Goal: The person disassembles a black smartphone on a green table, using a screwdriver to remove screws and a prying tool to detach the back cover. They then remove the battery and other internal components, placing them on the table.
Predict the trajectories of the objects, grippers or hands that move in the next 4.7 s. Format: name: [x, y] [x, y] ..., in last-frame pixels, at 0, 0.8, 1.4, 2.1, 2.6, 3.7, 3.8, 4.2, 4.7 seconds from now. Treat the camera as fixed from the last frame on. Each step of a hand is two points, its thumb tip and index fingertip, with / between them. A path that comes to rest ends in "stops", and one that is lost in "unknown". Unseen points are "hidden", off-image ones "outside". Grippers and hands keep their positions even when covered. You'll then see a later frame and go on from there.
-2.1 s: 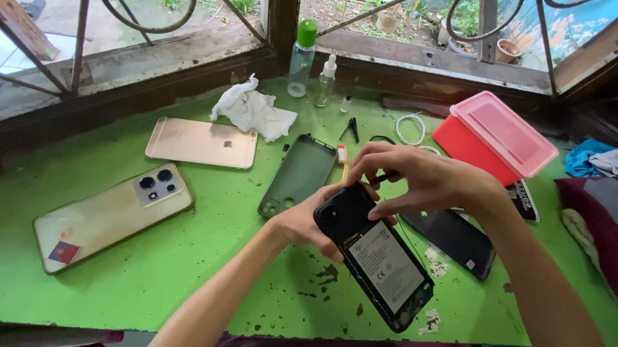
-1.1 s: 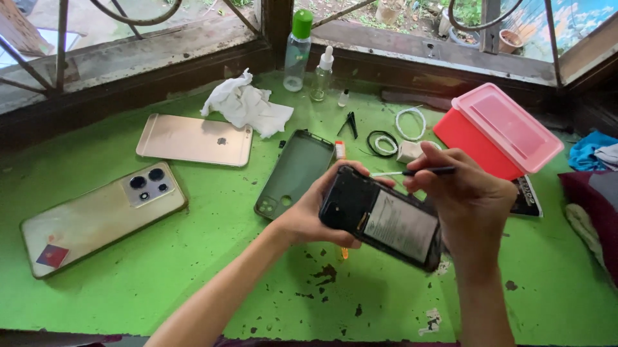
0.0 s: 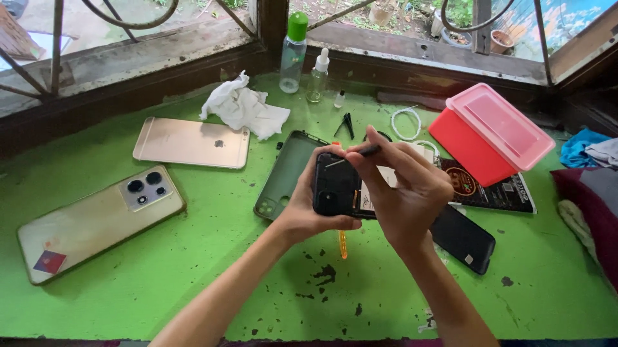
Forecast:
small black screwdriver: [357, 154] [353, 157] [350, 159] [347, 159] [349, 154] [341, 162] [341, 164] [346, 154] [349, 152]
right hand: [352, 152]/[369, 131] [346, 156]/[363, 134] [340, 160]/[348, 139] [349, 164]/[360, 154] [343, 155]/[355, 140] [329, 167]/[342, 149] [328, 168]/[344, 150] [349, 153]/[354, 143] [344, 156]/[358, 141]

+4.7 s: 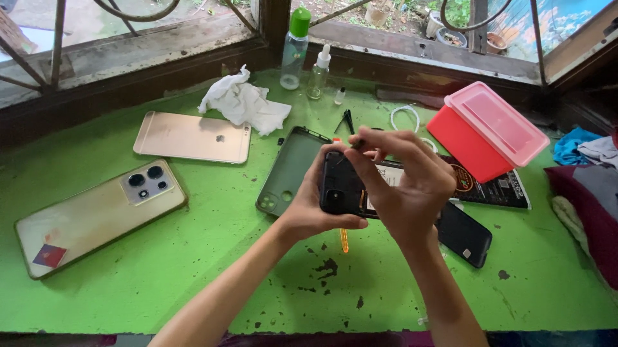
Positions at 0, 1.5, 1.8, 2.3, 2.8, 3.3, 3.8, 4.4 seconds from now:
black smartphone: [369, 188] [369, 188] [369, 188] [369, 188] [370, 188] [369, 188] [375, 189] [352, 191]
small black screwdriver: [355, 146] [355, 149] [355, 153] [355, 150] [357, 146] [356, 150] [403, 138] hidden
right hand: [350, 149]/[364, 134] [361, 148]/[363, 136] [344, 155]/[361, 143] [362, 151]/[365, 138] [351, 150]/[367, 130] [349, 154]/[365, 142] [404, 144]/[401, 124] [339, 174]/[340, 163]

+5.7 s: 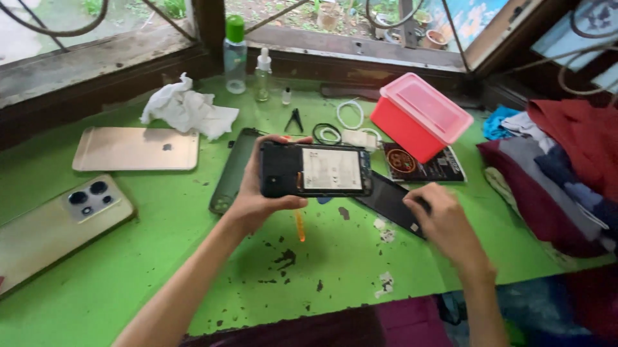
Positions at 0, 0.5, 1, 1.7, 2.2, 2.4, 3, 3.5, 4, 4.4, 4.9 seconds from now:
small black screwdriver: [423, 204] [412, 215] [413, 214] [413, 214] [386, 149] hidden hidden hidden hidden hidden hidden
phone battery with white label: [332, 170] [329, 170] [328, 169] [327, 170] [329, 170] [330, 175] [326, 176] stops
right hand: [406, 204]/[406, 201] [393, 212]/[394, 209] [396, 210]/[394, 209] [391, 216]/[396, 214] [364, 221]/[382, 160] [341, 212]/[348, 149] [315, 212]/[305, 151] [314, 216]/[295, 154] [314, 217]/[298, 153] [312, 217]/[298, 153] [308, 215]/[293, 150]

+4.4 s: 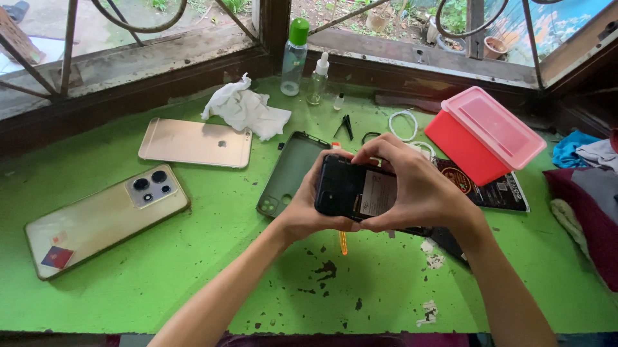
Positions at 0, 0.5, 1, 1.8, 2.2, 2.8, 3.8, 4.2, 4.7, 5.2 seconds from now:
black smartphone: [369, 194] [368, 192] [368, 192] [376, 198] [378, 199] [376, 198] [371, 189] [354, 170] [351, 164] [351, 163]
small black screwdriver: hidden hidden hidden [391, 147] [392, 147] [384, 143] [414, 149] [420, 172] [420, 204] [414, 187]
black plastic motherboard cover: [339, 187] [336, 185] [335, 185] [337, 186] [340, 187] [334, 184] [363, 189] [374, 212] [377, 241] [370, 242]
phone battery with white label: [379, 195] [382, 194] [383, 195] [395, 204] [395, 205] [394, 205] [402, 198] [369, 167] stops
left hand: [363, 233]/[354, 156] [361, 233]/[351, 157] [359, 232]/[349, 161] [360, 235]/[351, 162] [362, 237]/[354, 163] [364, 238]/[355, 161] [354, 225]/[339, 154] [348, 206]/[329, 141] [342, 198]/[319, 133] [343, 197]/[318, 132]
right hand: [363, 233]/[355, 164] [360, 230]/[353, 161] [361, 231]/[348, 158] [357, 173]/[355, 150] [358, 172]/[354, 149] [352, 164]/[345, 146] [382, 170]/[375, 152] [388, 192]/[379, 176] [392, 227]/[383, 213] [382, 224]/[374, 214]

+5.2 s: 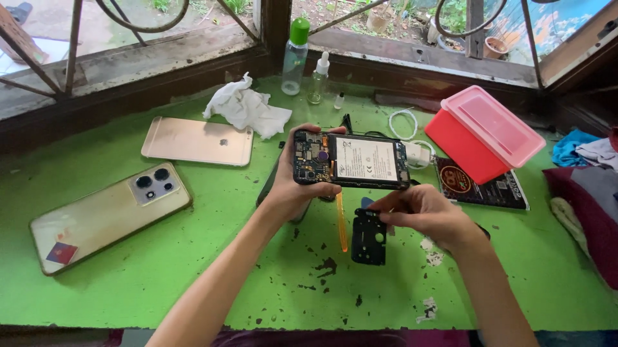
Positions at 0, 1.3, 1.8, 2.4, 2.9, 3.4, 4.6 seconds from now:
black plastic motherboard cover: [369, 237] [356, 213] stops
phone battery with white label: [366, 160] [369, 165] [371, 166] [371, 165] [371, 167] [361, 165] [363, 174]
left hand: [342, 193]/[318, 129] [344, 195]/[322, 130] [344, 198]/[325, 132] [344, 197]/[323, 131] [344, 200]/[324, 134] [348, 201]/[328, 135] [342, 199]/[331, 141]
right hand: [382, 221]/[373, 211] [374, 205]/[381, 170] [378, 191]/[383, 168] [391, 177]/[391, 165] [407, 160]/[410, 148] [345, 182]/[340, 182] [338, 188]/[343, 177]

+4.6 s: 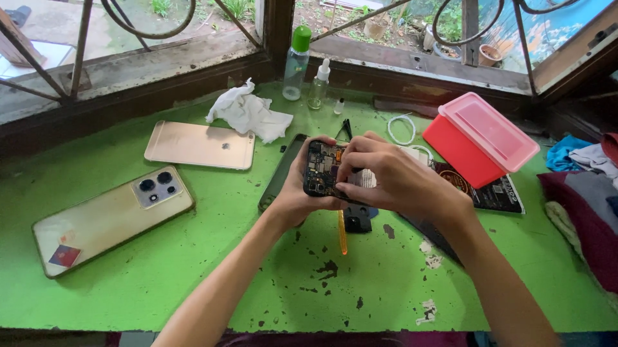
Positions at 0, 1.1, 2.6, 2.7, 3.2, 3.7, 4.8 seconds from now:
phone battery with white label: [364, 178] [370, 193] [374, 179] [372, 174] [367, 166] [369, 165] [372, 164]
left hand: [344, 203]/[333, 146] [343, 208]/[337, 149] [340, 205]/[334, 147] [339, 201]/[330, 144] [343, 202]/[321, 138] stops
right hand: [340, 192]/[344, 181] [354, 196]/[347, 185] [387, 204]/[393, 158] [399, 193]/[412, 161] [373, 189]/[403, 161] [373, 190]/[405, 157] [388, 167]/[402, 149]

